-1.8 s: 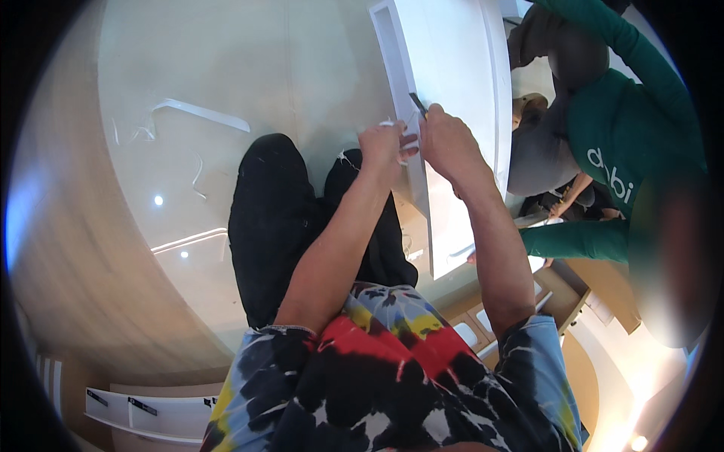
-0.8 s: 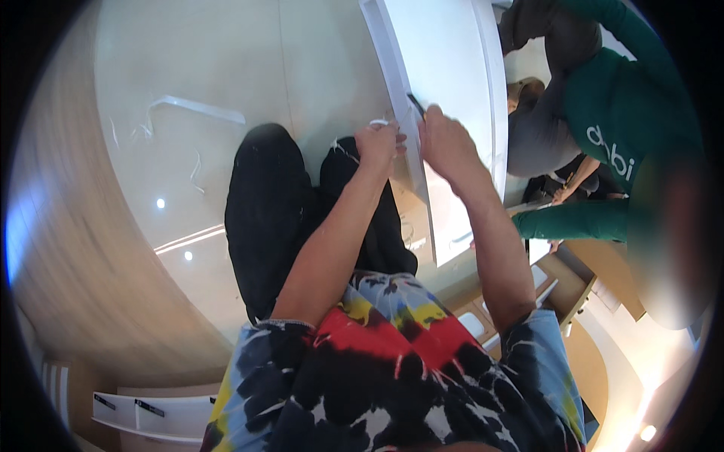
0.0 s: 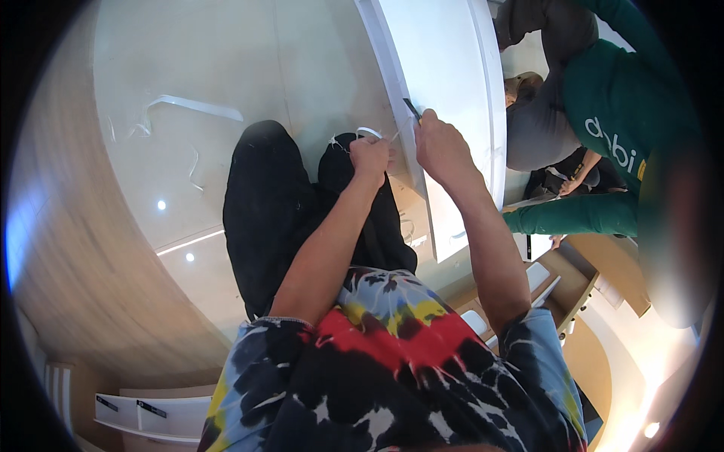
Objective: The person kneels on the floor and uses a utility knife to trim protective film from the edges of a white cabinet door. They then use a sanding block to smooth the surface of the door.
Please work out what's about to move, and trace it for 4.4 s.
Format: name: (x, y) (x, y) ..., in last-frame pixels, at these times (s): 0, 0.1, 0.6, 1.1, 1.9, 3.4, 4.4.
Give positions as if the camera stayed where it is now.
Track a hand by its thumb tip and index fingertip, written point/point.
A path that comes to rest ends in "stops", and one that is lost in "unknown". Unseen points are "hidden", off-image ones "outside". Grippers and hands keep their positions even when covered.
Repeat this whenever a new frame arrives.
white cabinet door panel: (448, 81) (448, 81) (448, 81) (448, 81) (437, 93) (452, 83) (454, 100)
black and yellow utility knife: (420, 119) (420, 123) (426, 134) (423, 141) (424, 280) (468, 139) (431, 147)
thin white film strip: (371, 132) (367, 129) (373, 137) (378, 145) (395, 174) (423, 130) (398, 119)
left hand: (386, 137)/(384, 139) (385, 139)/(384, 143) (386, 153)/(384, 156) (387, 173)/(382, 177) (419, 108)/(414, 97) (407, 123)/(410, 126) (404, 122)/(407, 124)
right hand: (422, 132)/(429, 132) (423, 135)/(431, 136) (424, 143)/(435, 145) (423, 156)/(432, 156) (422, 277)/(419, 281) (452, 138)/(458, 145) (427, 152)/(436, 155)

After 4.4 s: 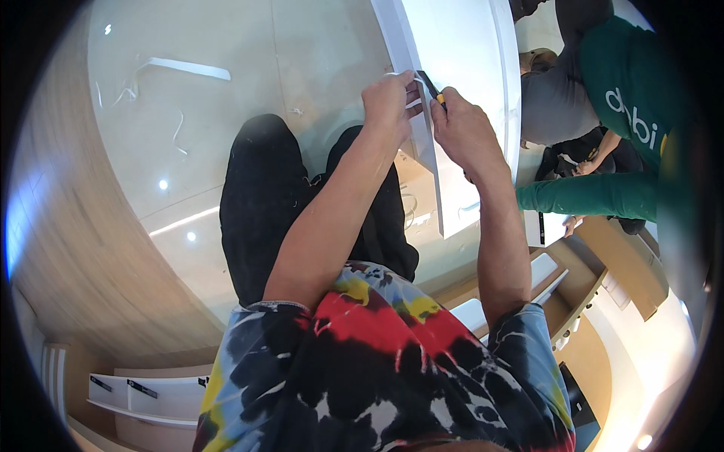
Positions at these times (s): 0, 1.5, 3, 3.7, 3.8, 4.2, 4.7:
black and yellow utility knife: (440, 99) (433, 102) (442, 131) (445, 151) (438, 142) (441, 148) (457, 240)
thin white film strip: (405, 76) (398, 106) (389, 122) (389, 134) (388, 138) (409, 147) hidden
left hand: (410, 73)/(414, 77) (412, 103)/(410, 105) (402, 140)/(400, 140) (403, 148)/(401, 150) (401, 155)/(399, 158) (407, 171)/(402, 168) (394, 142)/(386, 128)
right hand: (435, 103)/(446, 110) (432, 113)/(444, 116) (436, 145)/(446, 148) (440, 156)/(449, 158) (438, 153)/(448, 156) (438, 156)/(449, 159) (447, 230)/(447, 240)

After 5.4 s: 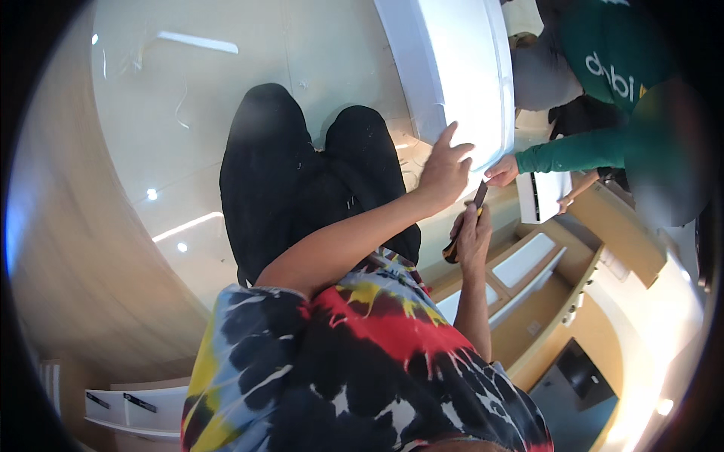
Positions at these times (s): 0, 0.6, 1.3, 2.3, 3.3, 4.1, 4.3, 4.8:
white cabinet door panel: (466, 45) (473, 61) (466, 63) stops
black and yellow utility knife: (473, 210) (458, 121) (451, 118) (444, 117) (446, 134) (453, 159) (447, 155) (469, 169)
thin white film strip: hidden hidden (403, 101) (394, 106) (391, 119) (405, 130) (412, 136) (387, 110)
left hand: (464, 158)/(464, 144) (422, 90)/(426, 95) (429, 102)/(430, 107) (424, 118)/(423, 121) (414, 136)/(410, 138) (410, 165)/(405, 160) (413, 171)/(409, 166) (429, 154)/(437, 171)
right hand: (471, 202)/(464, 210) (452, 124)/(458, 130) (448, 124)/(457, 127) (443, 126)/(452, 129) (444, 144)/(453, 145) (450, 161)/(456, 161) (445, 163)/(452, 164) (465, 171)/(467, 174)

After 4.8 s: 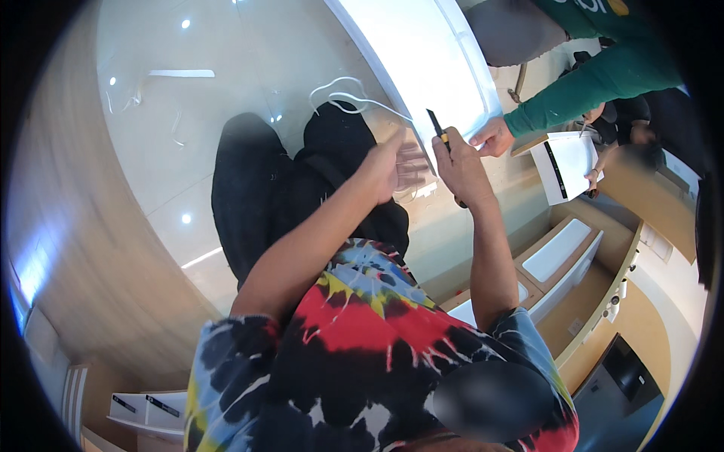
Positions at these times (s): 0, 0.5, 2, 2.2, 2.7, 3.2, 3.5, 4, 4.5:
black and yellow utility knife: (443, 137) (424, 133) (425, 146) (424, 142) (429, 152) (428, 154) (432, 163) (435, 169) (441, 178)
thin white film strip: (345, 96) (358, 96) (372, 115) (380, 115) (381, 117) (386, 118) (390, 134) (401, 144) (401, 150)
left hand: (398, 131)/(415, 149) (399, 107)/(402, 113) (410, 142)/(408, 149) (410, 145)/(408, 150) (411, 153)/(406, 158) (410, 160)/(404, 163) (409, 167)/(405, 169) (409, 172)/(411, 173) (410, 179)/(410, 180)
right hand: (438, 140)/(445, 144) (424, 138)/(434, 139) (433, 155)/(440, 154) (430, 150)/(435, 149) (433, 157)/(442, 160) (435, 169)/(441, 168) (437, 174)/(445, 175) (439, 180)/(445, 179) (442, 191)/(450, 191)

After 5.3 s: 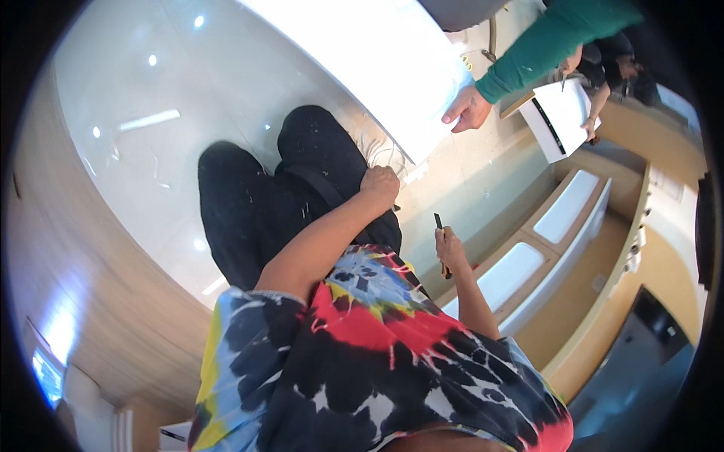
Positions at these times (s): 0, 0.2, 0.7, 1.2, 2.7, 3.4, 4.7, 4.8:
white cabinet door panel: (356, 28) (356, 28) (356, 28) (356, 28) (337, 26) (335, 67) (423, 38) (433, 38)
black and yellow utility knife: (442, 240) (408, 227) (421, 197) stops
thin white film strip: (377, 153) (378, 155) hidden hidden (383, 237) stops
wooden hand plane (sanding block): hidden (396, 204) (387, 201) (389, 197) (372, 313) (425, 159) (538, 71) (529, 87)
left hand: (390, 189)/(387, 187) (380, 184)/(375, 186) (295, 200)/(291, 195) (305, 131)/(296, 128) (344, 7)/outside (292, 29)/(282, 4) (404, 25)/outside (414, 49)/(425, 25)
right hand: (435, 232)/(440, 233) (403, 220)/(409, 219) (365, 203)/(372, 209) (358, 192)/(362, 204) (347, 310)/(366, 319) (393, 168)/(384, 169) (505, 64)/(498, 73) (496, 80)/(485, 86)

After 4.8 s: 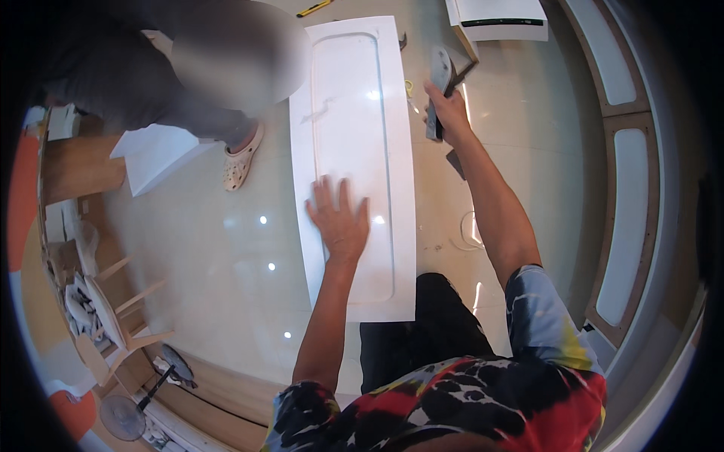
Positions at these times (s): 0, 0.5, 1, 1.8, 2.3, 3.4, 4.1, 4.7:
white cabinet door panel: (353, 169) (349, 159) (339, 157) stops
wooden hand plane (sanding block): (441, 88) (444, 127) (411, 129) (384, 228) (386, 224) (410, 48) (400, 40) (407, 89)
left hand: (362, 200)/(336, 181) (376, 199)/(354, 175) (374, 197)/(355, 174) (380, 195)/(388, 198) (378, 184)/(379, 183) (382, 194)/(358, 165) (380, 199)/(357, 166) (376, 180)/(356, 153)
right hand: (423, 89)/(429, 95) (433, 137)/(443, 123) (408, 160)/(436, 146) (407, 259)/(408, 247) (476, 269)/(468, 262) (401, 48)/(418, 51) (387, 18)/(400, 21) (391, 103)/(410, 97)

